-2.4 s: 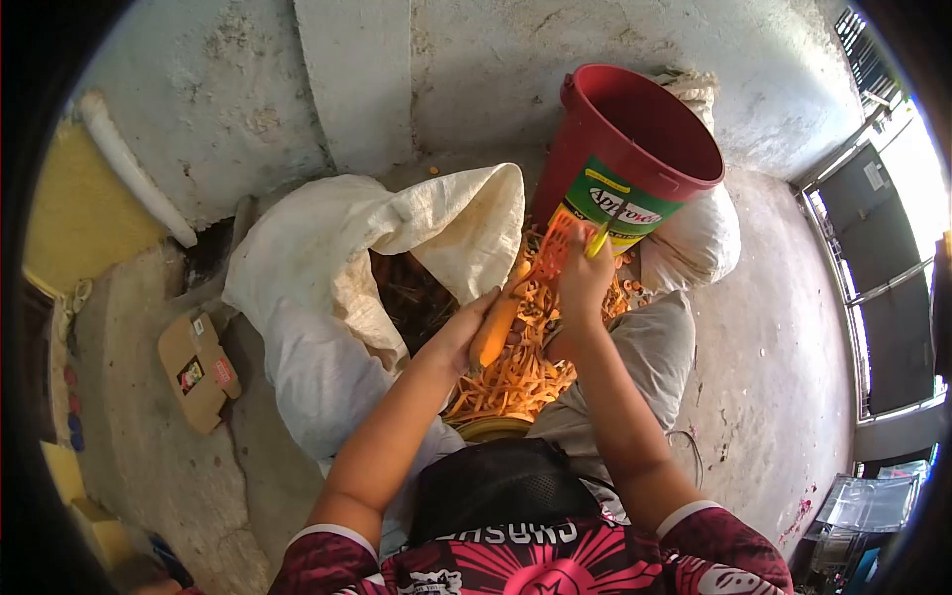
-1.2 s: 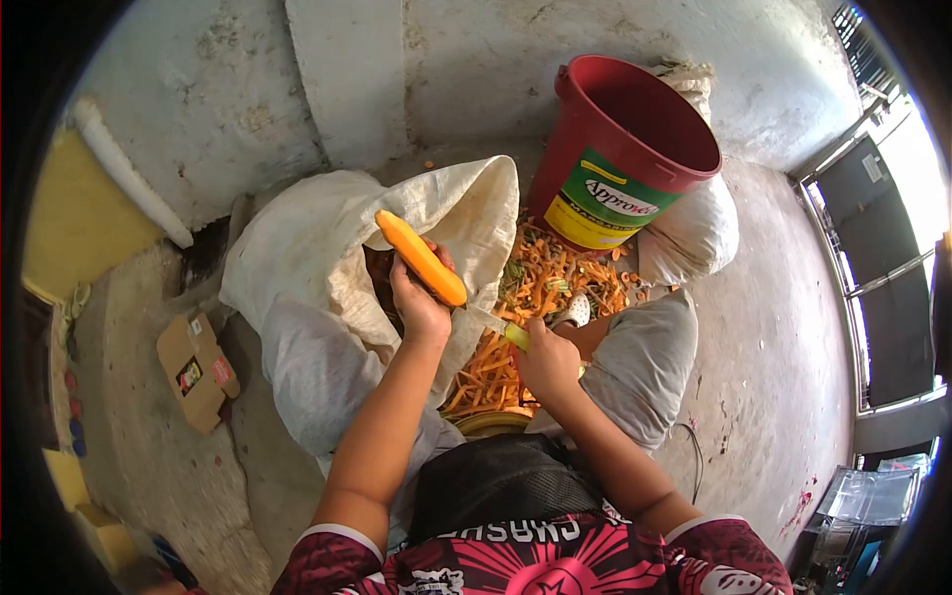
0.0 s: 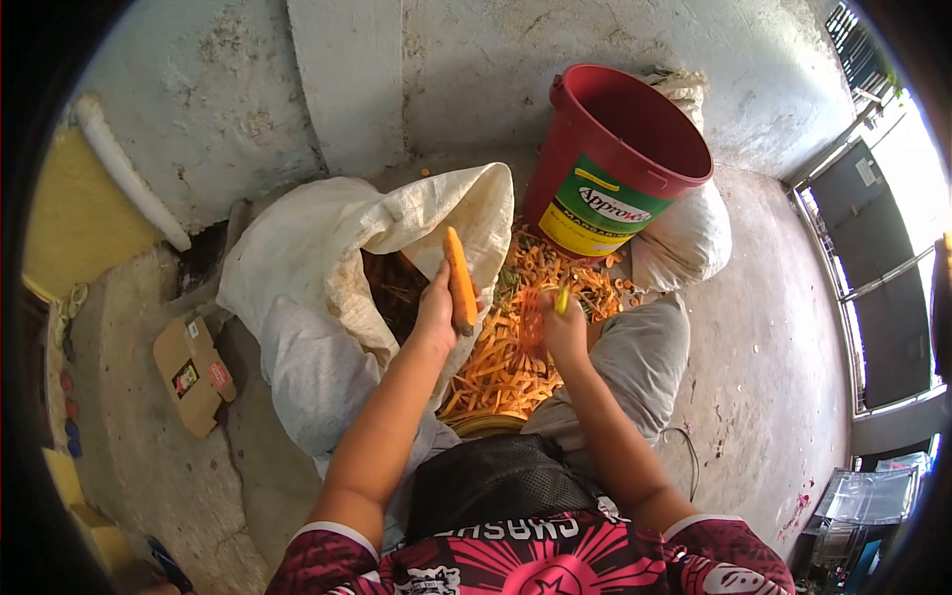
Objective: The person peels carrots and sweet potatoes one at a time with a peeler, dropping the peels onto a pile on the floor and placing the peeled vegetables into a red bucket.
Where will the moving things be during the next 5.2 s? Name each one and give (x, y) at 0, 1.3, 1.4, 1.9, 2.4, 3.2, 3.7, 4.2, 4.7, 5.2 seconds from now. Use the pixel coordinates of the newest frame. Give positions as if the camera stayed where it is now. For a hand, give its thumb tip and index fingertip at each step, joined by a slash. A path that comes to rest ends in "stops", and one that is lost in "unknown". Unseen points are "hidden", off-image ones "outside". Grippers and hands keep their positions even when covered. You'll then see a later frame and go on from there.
slender orange carrot: (461, 281) (503, 306) (501, 293) (512, 296) (512, 310) (510, 326) (501, 320) (512, 330) (497, 321) (522, 332)
orange plastic peeler: (533, 323) (573, 241) (527, 277) (518, 274) (606, 217) (544, 272) (525, 283) (572, 250) (515, 291) (600, 237)
yellow-handled knife: (564, 295) (622, 231) (577, 252) (551, 262) (660, 212) (590, 253) (579, 257) (610, 244) (570, 264) (638, 235)
left hand: (442, 259)/(465, 271) (498, 288)/(525, 301) (492, 281)/(520, 291) (499, 285)/(521, 292) (503, 296)/(525, 307) (513, 300)/(532, 313) (503, 294)/(524, 305) (510, 306)/(529, 322) (497, 295)/(520, 308) (514, 308)/(535, 325)
right hand: (541, 296)/(539, 304) (597, 220)/(592, 222) (555, 240)/(554, 241) (536, 251)/(548, 241) (635, 199)/(628, 198) (571, 243)/(577, 243) (545, 250)/(546, 251) (591, 235)/(590, 239) (536, 259)/(534, 264) (622, 217)/(622, 216)

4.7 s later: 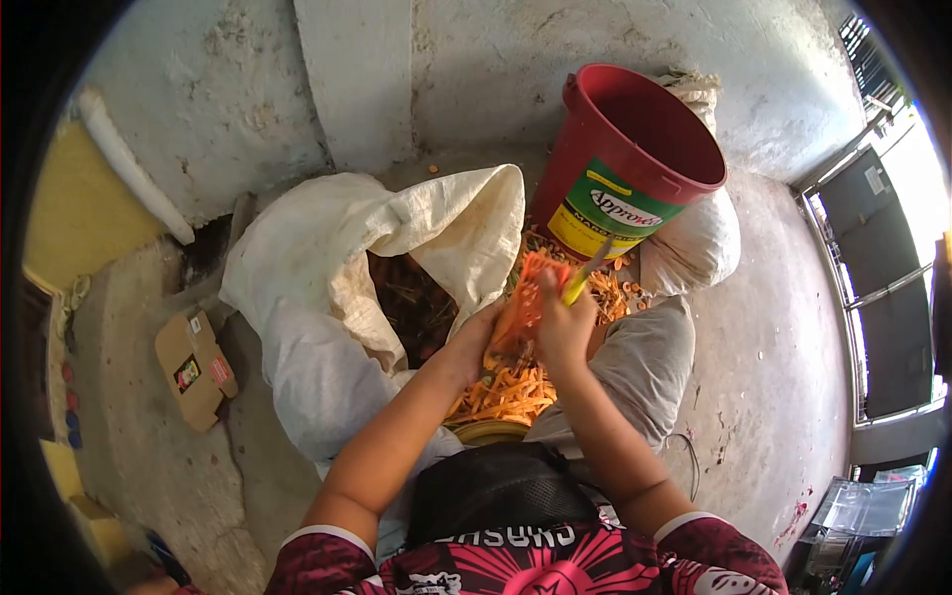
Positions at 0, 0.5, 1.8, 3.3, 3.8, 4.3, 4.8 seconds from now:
slender orange carrot: (506, 330) (531, 343) (532, 331) (502, 315) (531, 351) (504, 355) (684, 157)
orange plastic peeler: (525, 302) (614, 248) (551, 364) (528, 358) (531, 356) (534, 354) (697, 200)
yellow-handled knife: (583, 275) (653, 247) (542, 322) (534, 323) (541, 316) (547, 309) (715, 159)
left hand: (506, 304)/(530, 318) (524, 319)/(544, 336) (552, 346)/(545, 321) (504, 333)/(495, 320) (524, 358)/(526, 337) (484, 366)/(478, 347) (471, 373)/(458, 347)
right hand: (549, 270)/(546, 273) (638, 228)/(638, 227) (538, 336)/(542, 340) (525, 332)/(528, 333) (523, 348)/(531, 347) (530, 324)/(517, 334) (699, 161)/(687, 170)

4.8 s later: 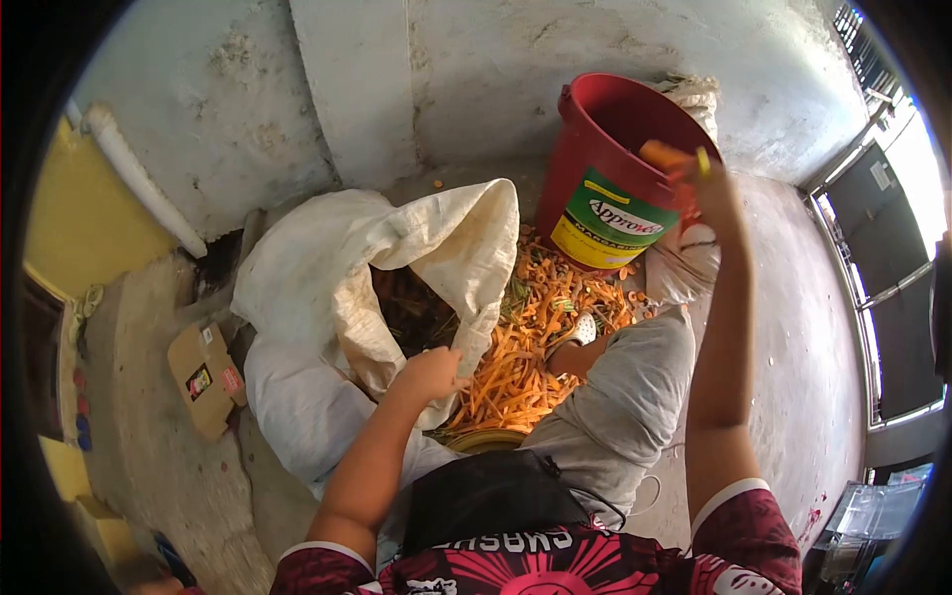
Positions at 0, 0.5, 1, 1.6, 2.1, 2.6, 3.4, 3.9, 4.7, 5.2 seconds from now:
thick carrot with stem: hidden hidden hidden hidden (428, 329) (436, 355) (471, 368) (443, 307) (452, 301) (406, 295)
orange plastic peeler: (686, 204) (547, 252) (531, 242) (523, 223) (531, 232) (516, 293) (528, 293) (536, 293) (550, 323) (468, 396)
yellow-handled knife: (702, 161) (555, 226) (533, 220) (530, 206) (535, 210) (518, 265) (478, 263) (545, 267) (562, 291) (485, 351)
large open white sack: (372, 281) (372, 281) (372, 281) (372, 281) (383, 291) (373, 302) (374, 298) (382, 299) (388, 292) (388, 292)
left hand: (467, 382)/(455, 357) (445, 357)/(433, 350) (388, 293)/(395, 297) (375, 272)/(383, 276) (423, 317)/(418, 321) (434, 338)/(440, 336) (486, 361)/(489, 365) (466, 306)/(461, 306) (466, 295)/(468, 291) (381, 278)/(399, 279)
right hand: (686, 164)/(675, 174) (545, 234)/(547, 241) (527, 225)/(534, 226) (519, 206)/(526, 213) (526, 213)/(534, 221) (506, 274)/(504, 267) (470, 273)/(481, 260) (539, 269)/(548, 263) (553, 306)/(548, 308) (467, 367)/(466, 379)

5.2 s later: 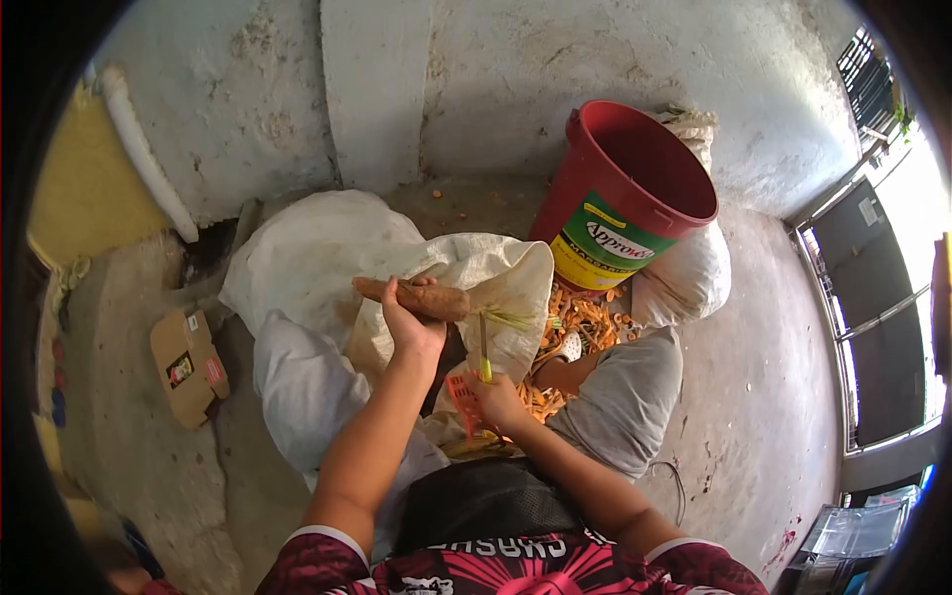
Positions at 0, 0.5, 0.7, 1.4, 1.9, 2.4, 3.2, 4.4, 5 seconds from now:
thick carrot with stem: (415, 297) (446, 318) (436, 318) (450, 317) (464, 313) (488, 318) (497, 317) (506, 328) (508, 329)
orange plastic peeler: (466, 402) (483, 384) (478, 394) (471, 414) (519, 363) (510, 382) (508, 388) (518, 388) (518, 380)
yellow-handled knife: (485, 358) (516, 348) (503, 353) (487, 373) (544, 327) (511, 354) (512, 361) (519, 363) (520, 355)
left hand: (392, 279)/(409, 282) (438, 295)/(443, 303) (426, 297)/(429, 306) (430, 292)/(436, 305) (448, 286)/(475, 297) (474, 294)/(494, 311) (486, 298)/(505, 309) (499, 308)/(514, 326) (497, 307)/(517, 319)
right hand: (467, 373)/(464, 386) (490, 355)/(483, 368) (480, 368)/(474, 377) (474, 384)/(469, 395) (523, 337)/(518, 345) (515, 370)/(519, 358) (514, 372)/(516, 359) (518, 370)/(523, 357) (518, 362)/(525, 348)

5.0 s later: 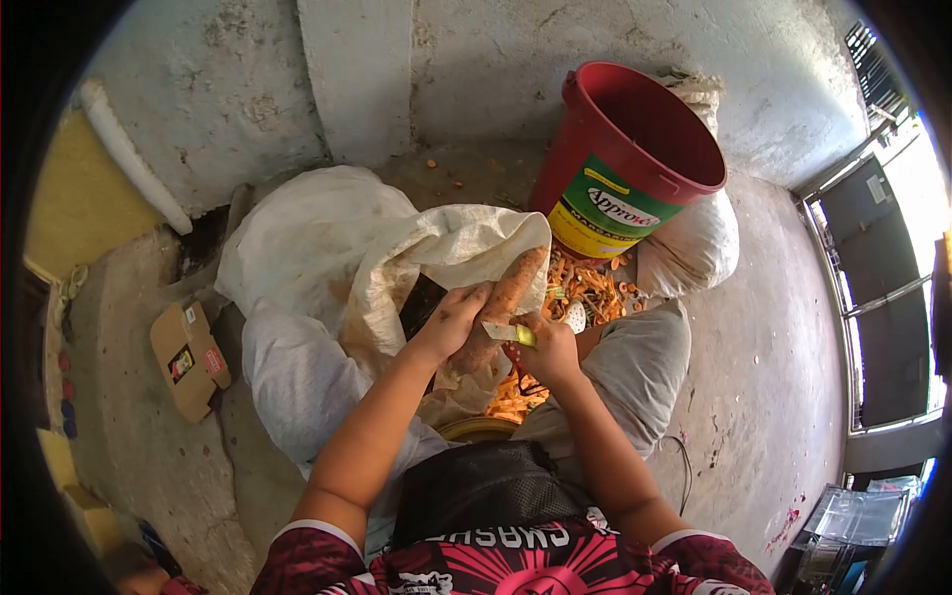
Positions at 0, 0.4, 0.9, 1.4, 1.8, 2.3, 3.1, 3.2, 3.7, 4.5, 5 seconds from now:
thick carrot with stem: (500, 308) (470, 301) (489, 312) (486, 318) (504, 328) (493, 326) (506, 331) (511, 331) (487, 324) (496, 317) (490, 324)
orange plastic peeler: (515, 360) (529, 333) (507, 282) (501, 285) (598, 223) (516, 280) (576, 232) (603, 222) (502, 289) (593, 216) (502, 288)
yellow-handled knife: (516, 333) (568, 299) (553, 260) (537, 261) (641, 214) (565, 266) (612, 210) (640, 207) (543, 276) (639, 208) (535, 268)
left hand: (486, 285)/(510, 297) (457, 274)/(485, 287) (479, 287)/(506, 296) (485, 286)/(509, 294) (491, 303)/(514, 320) (489, 297)/(514, 312) (497, 306)/(519, 324) (497, 307)/(519, 326) (483, 293)/(508, 306) (487, 291)/(513, 313) (496, 298)/(516, 313)
right hand: (514, 341)/(521, 326) (539, 302)/(529, 310) (523, 258)/(517, 262) (515, 256)/(518, 265) (622, 210)/(619, 216) (536, 256)/(534, 257) (595, 212)/(602, 215) (623, 210)/(626, 214) (519, 266)/(524, 254) (616, 202)/(608, 207) (518, 268)/(532, 252)

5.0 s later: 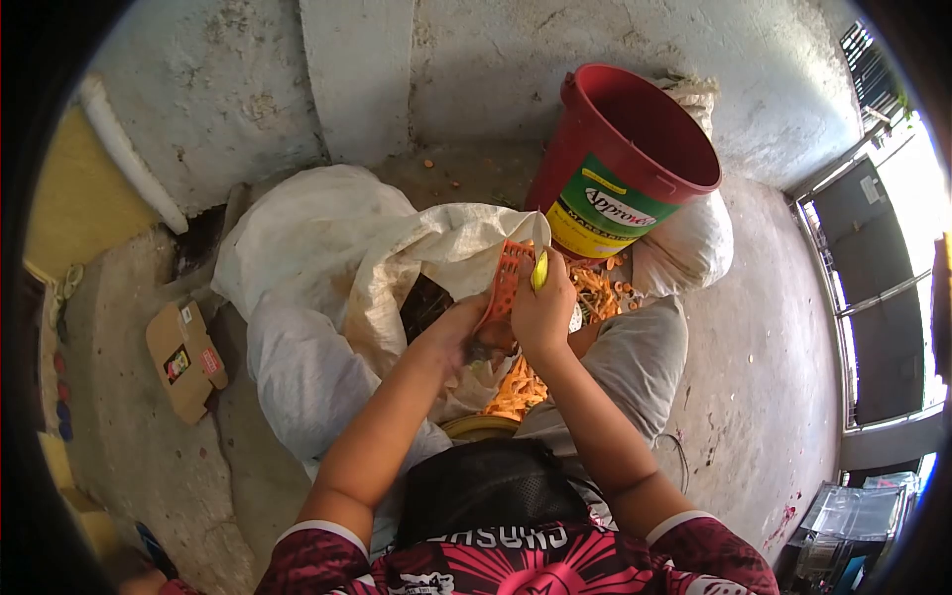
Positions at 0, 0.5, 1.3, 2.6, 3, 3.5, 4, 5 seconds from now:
thick carrot with stem: (495, 318) (506, 315) (521, 324) (497, 305) (495, 314) (505, 318) (502, 323) (501, 332)
orange plastic peeler: (507, 283) (598, 204) (620, 200) (537, 262) (510, 282) (600, 205) (518, 290) (527, 293)
yellow-handled knife: (540, 263) (638, 195) (657, 187) (587, 246) (544, 261) (639, 198) (557, 277) (568, 277)
left hand: (501, 292)/(520, 307) (499, 289)/(523, 309) (515, 303)/(538, 323) (494, 283)/(515, 294) (500, 285)/(518, 298) (497, 294)/(517, 306) (505, 293)/(526, 309) (505, 302)/(524, 321)
right hand: (523, 263)/(537, 247) (618, 189)/(616, 196) (636, 190)/(639, 193) (551, 243)/(550, 241) (524, 260)/(534, 252) (616, 191)/(619, 192) (541, 269)/(544, 265) (549, 267)/(552, 267)

